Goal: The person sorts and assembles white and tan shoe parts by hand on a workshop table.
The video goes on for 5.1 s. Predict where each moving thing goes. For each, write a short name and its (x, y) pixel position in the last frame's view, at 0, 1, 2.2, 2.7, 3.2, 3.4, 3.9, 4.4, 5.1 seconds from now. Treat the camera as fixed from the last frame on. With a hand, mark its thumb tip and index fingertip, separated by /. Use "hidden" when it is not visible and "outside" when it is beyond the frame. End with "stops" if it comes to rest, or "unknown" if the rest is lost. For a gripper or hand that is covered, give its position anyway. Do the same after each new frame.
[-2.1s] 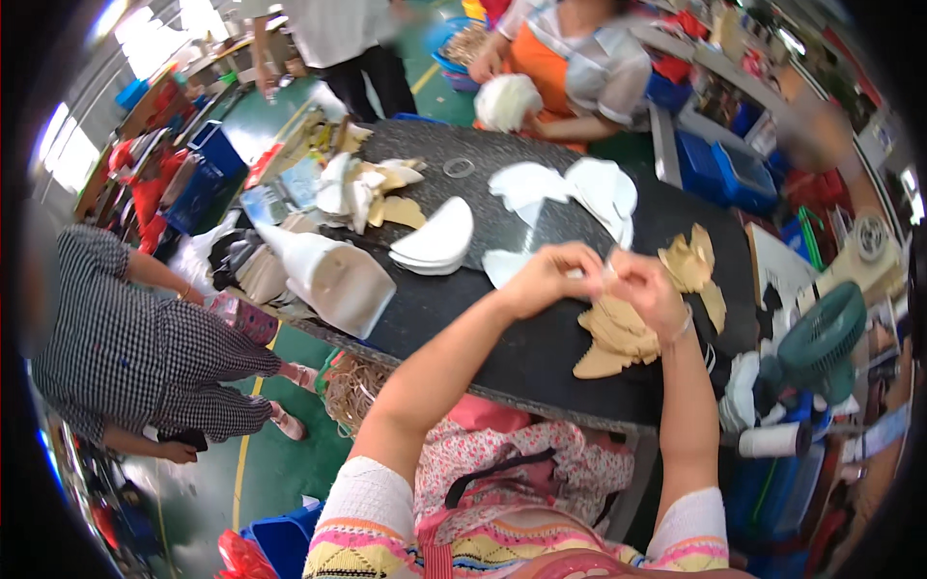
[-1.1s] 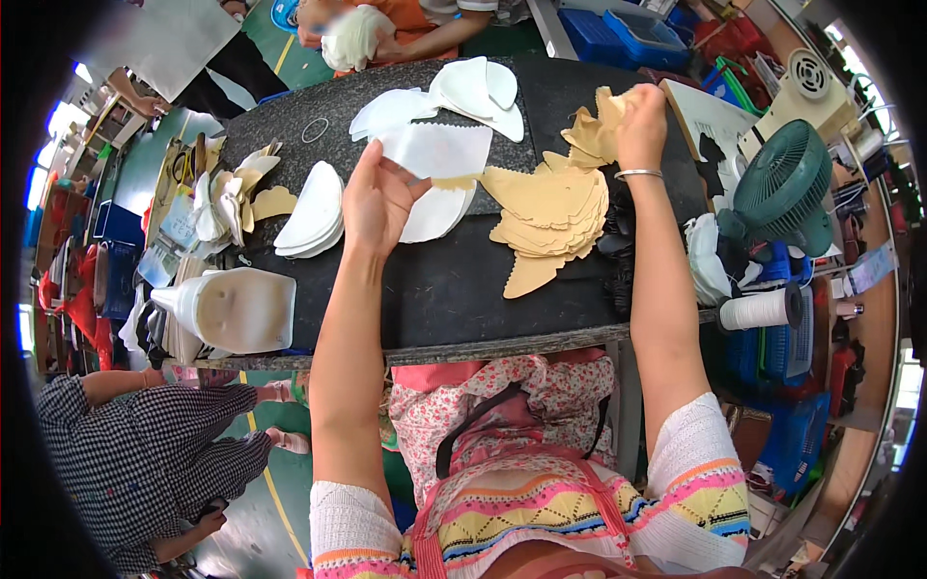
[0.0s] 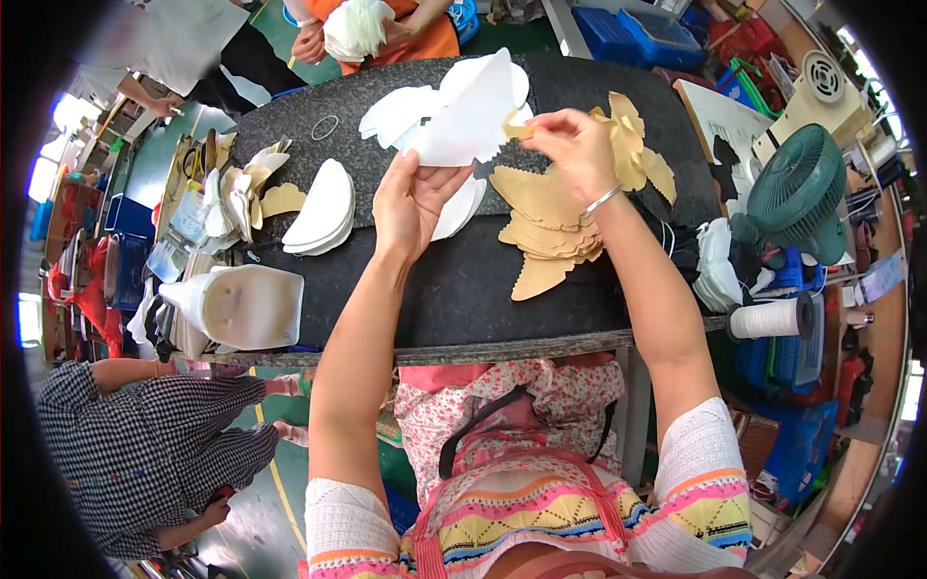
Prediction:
white serrated adhesive piece: (466, 119) (418, 181) (434, 205) hidden hidden hidden hidden hidden hidden
stack of white layered shoe parts: (458, 208) (458, 208) (458, 208) (443, 197) (463, 247) (447, 303) (390, 437) (389, 472) (398, 429)
stack of white half-moon shoe parts: (322, 210) (322, 210) (322, 210) (322, 210) (322, 210) (322, 210) (322, 210) (323, 208) (481, 247)
left hand: (414, 152)/(442, 138) (380, 187)/(377, 200) (398, 225)/(376, 213) (423, 223)/(438, 195) (420, 279)/(436, 236) (423, 321)/(428, 281) (412, 450)/(389, 410) (403, 474)/(390, 446) (401, 433)/(381, 397)
right hand: (531, 134)/(527, 128) (445, 163)/(456, 166) (485, 189)/(508, 170) (505, 276)/(508, 261) outside outside outside (351, 217)/(321, 189) (510, 233)/(506, 222)

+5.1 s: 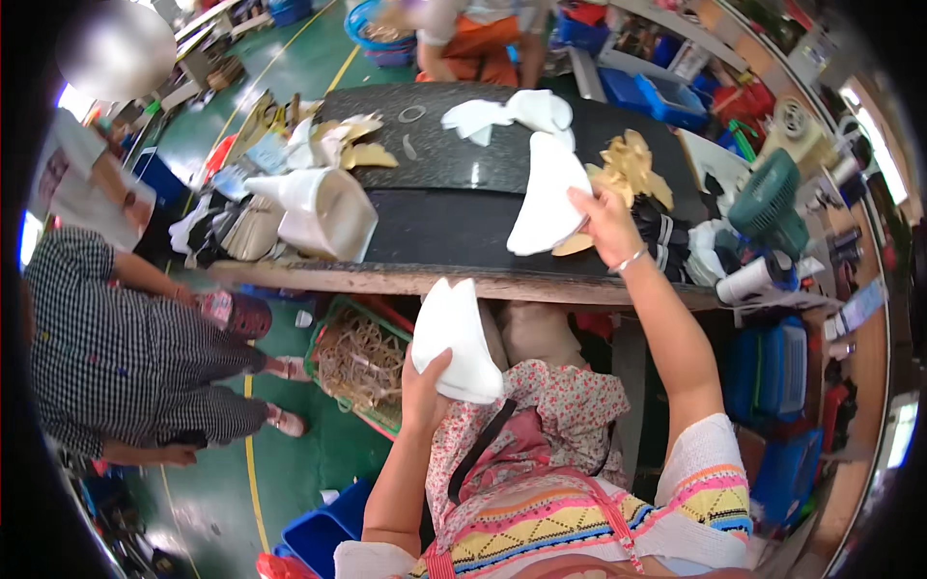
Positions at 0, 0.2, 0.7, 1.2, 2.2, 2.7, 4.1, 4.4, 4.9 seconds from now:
stack of white layered shoe parts: (455, 342) (497, 358) (509, 464) (465, 419) (467, 432) (479, 462) outside outside outside
stack of white half-moon shoe parts: (549, 195) (589, 244) (510, 419) (443, 402) (454, 424) (465, 457) outside outside outside
stack of tan serrated shoe parts: (597, 203) (597, 203) (597, 203) (568, 209) (603, 149) (564, 220) (375, 375) (297, 405) outside
left hand: (450, 355)/(432, 328) (490, 367)/(476, 332) (490, 420)/(498, 409) (452, 416)/(451, 403) (457, 430)/(451, 412) (470, 463)/(466, 446) outside outside outside
right hand: (567, 191)/(561, 189) (598, 266)/(602, 247) (537, 433)/(524, 428) (591, 251)/(575, 203) (618, 165)/(614, 143) (595, 258)/(563, 222) (393, 303)/(361, 346) (331, 345)/(294, 374) outside

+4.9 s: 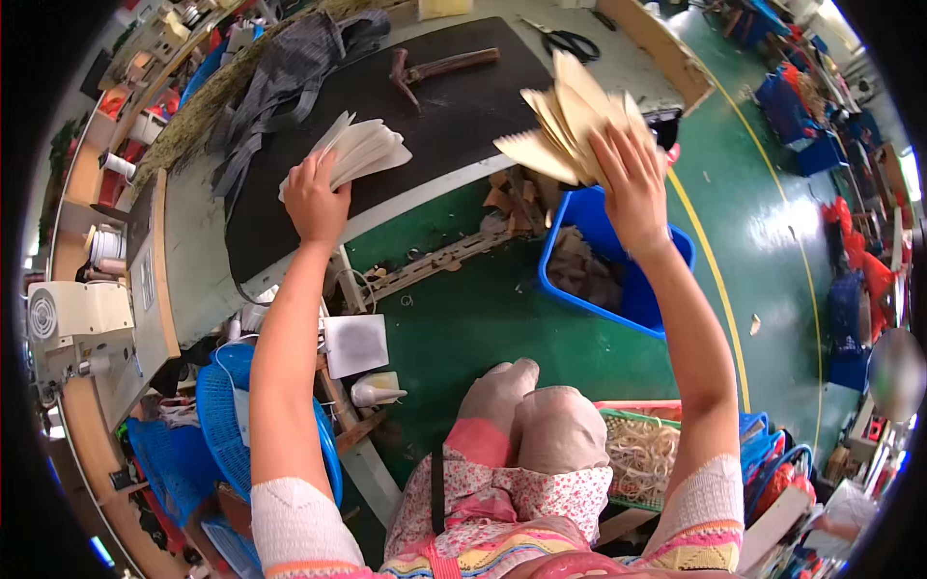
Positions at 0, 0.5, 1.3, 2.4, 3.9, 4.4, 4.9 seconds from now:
stack of white layered shoe parts: (355, 152) (336, 155) (291, 187) (338, 227) (334, 165) (262, 149) (281, 182)
stack of white half-moon shoe parts: (362, 152) (346, 156) (294, 185) (346, 233) (370, 164) (290, 178) (290, 178)
stack of tan serrated shoe parts: (575, 127) (545, 111) stops
hammer with wooden handle: (439, 68) (439, 68) (439, 68) (439, 68) (589, 27) (595, 37) (602, 50)
left hand: (339, 174)/(333, 149) (316, 176)/(315, 148) (297, 179)/(273, 159) (333, 255)/(319, 210) (354, 189)/(348, 172) (282, 191)/(267, 168) (267, 201)/(236, 187)
right hand: (615, 184)/(595, 134) (573, 369)/(572, 353) (512, 490)/(513, 487) (542, 356)/(540, 347) (603, 36)/(610, 31) (603, 39)/(614, 31) (351, 186)/(344, 154)

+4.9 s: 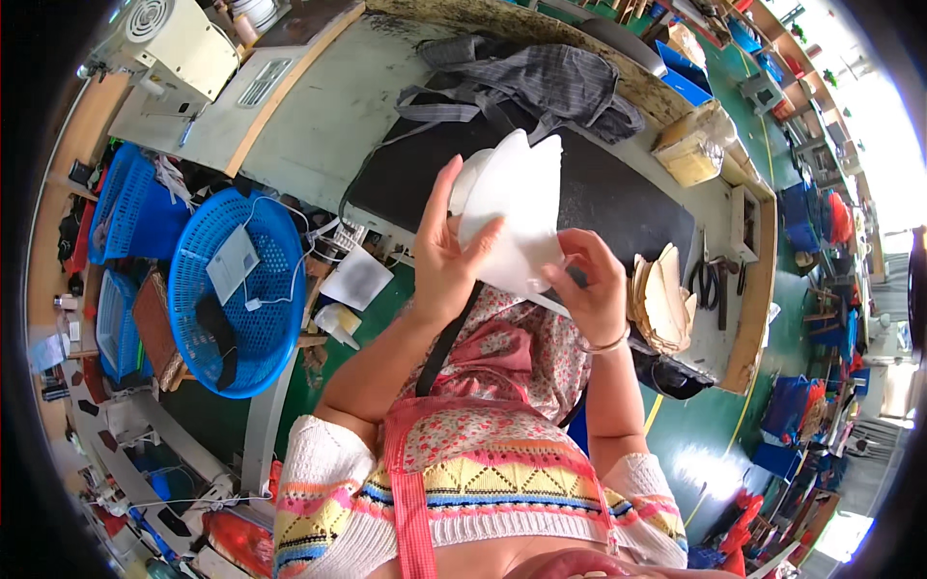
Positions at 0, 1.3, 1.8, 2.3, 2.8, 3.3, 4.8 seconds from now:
stack of white layered shoe parts: (510, 210) (484, 318) (507, 304) (484, 302) (407, 202) (383, 157) (388, 164)
stack of white half-moon shoe parts: (466, 182) (466, 182) (466, 182) (466, 182) (466, 182) (466, 182) (550, 159)
single white half-moon piece: hidden hidden hidden (528, 345) hidden hidden (709, 305)
left hand: (498, 221)/(477, 171) (476, 303)/(497, 304) (488, 305)/(502, 296) (463, 283)/(485, 287) (408, 212)/(401, 200) (395, 183)/(389, 158) (533, 197)/(545, 175)
right hand: (547, 266)/(563, 240) (498, 341)/(503, 330) (508, 313)/(530, 289) (524, 344)/(535, 317) (598, 261)/(612, 258) (605, 273)/(611, 272) (705, 320)/(717, 315)

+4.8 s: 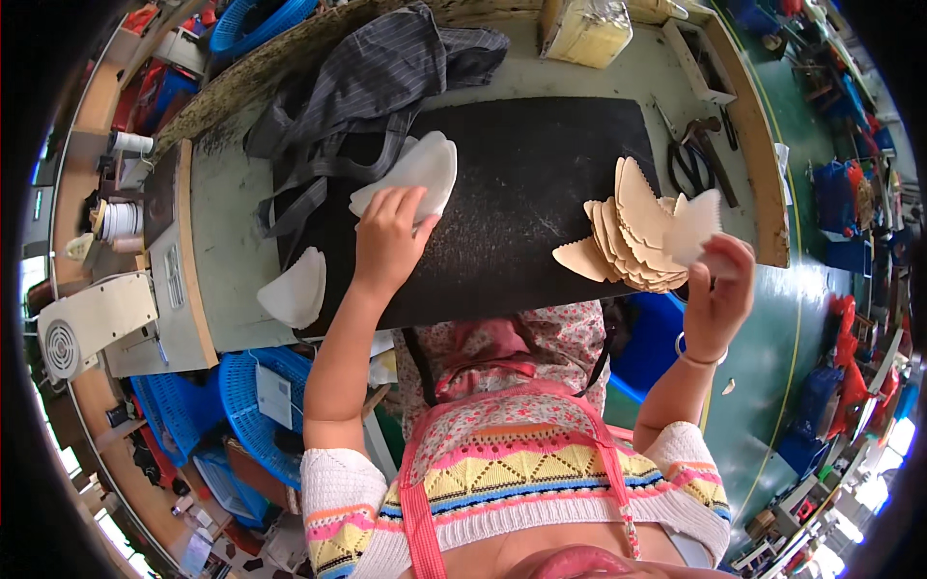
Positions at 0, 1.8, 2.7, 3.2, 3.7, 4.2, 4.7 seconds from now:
single white half-moon piece: (694, 227) (489, 272) stops
white serrated adhesive piece: hidden (641, 227) (576, 309) (548, 338) (532, 354) (520, 349) (556, 354)
tan backing paper: hidden (641, 228) (576, 308) (548, 337) (576, 375) (639, 333) hidden
left hand: (432, 218)/(426, 191) outside (522, 371)/(523, 351) (511, 369)/(511, 370) (483, 308)/(500, 312) (462, 324)/(473, 322) (528, 360)/(535, 346)
right hand: (695, 254)/(709, 241) (648, 304)/(635, 294) (527, 365)/(533, 369) (527, 387)/(539, 384) (599, 344)/(600, 353) (666, 321)/(675, 317) (552, 400)/(587, 379)

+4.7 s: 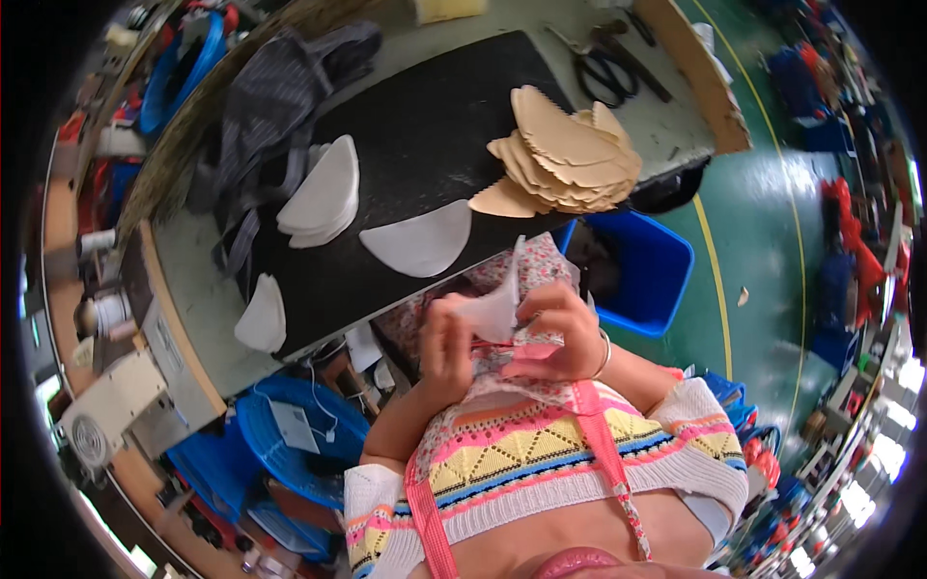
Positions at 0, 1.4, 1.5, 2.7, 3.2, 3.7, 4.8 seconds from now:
white serrated adhesive piece: (492, 307) (421, 244) (421, 245) (412, 243) stops
white serrated adhesive piece: hidden hidden hidden (558, 138) (678, 98) (470, 203) (438, 224)
tan backing paper: hidden hidden hidden (558, 138) (678, 98) (470, 203) (438, 224)
left hand: (464, 321)/(473, 305) (389, 252)/(377, 257) (388, 252)/(375, 257) (483, 239)/(465, 217) (580, 199)/(554, 142) (498, 257)/(481, 244) (467, 367)/(444, 332)
right hand: (507, 357)/(532, 324) (456, 233)/(471, 232) (456, 233)/(471, 230) (558, 123)/(557, 111) (685, 172)/(674, 171) (538, 218)/(522, 200) (463, 192)/(459, 186)

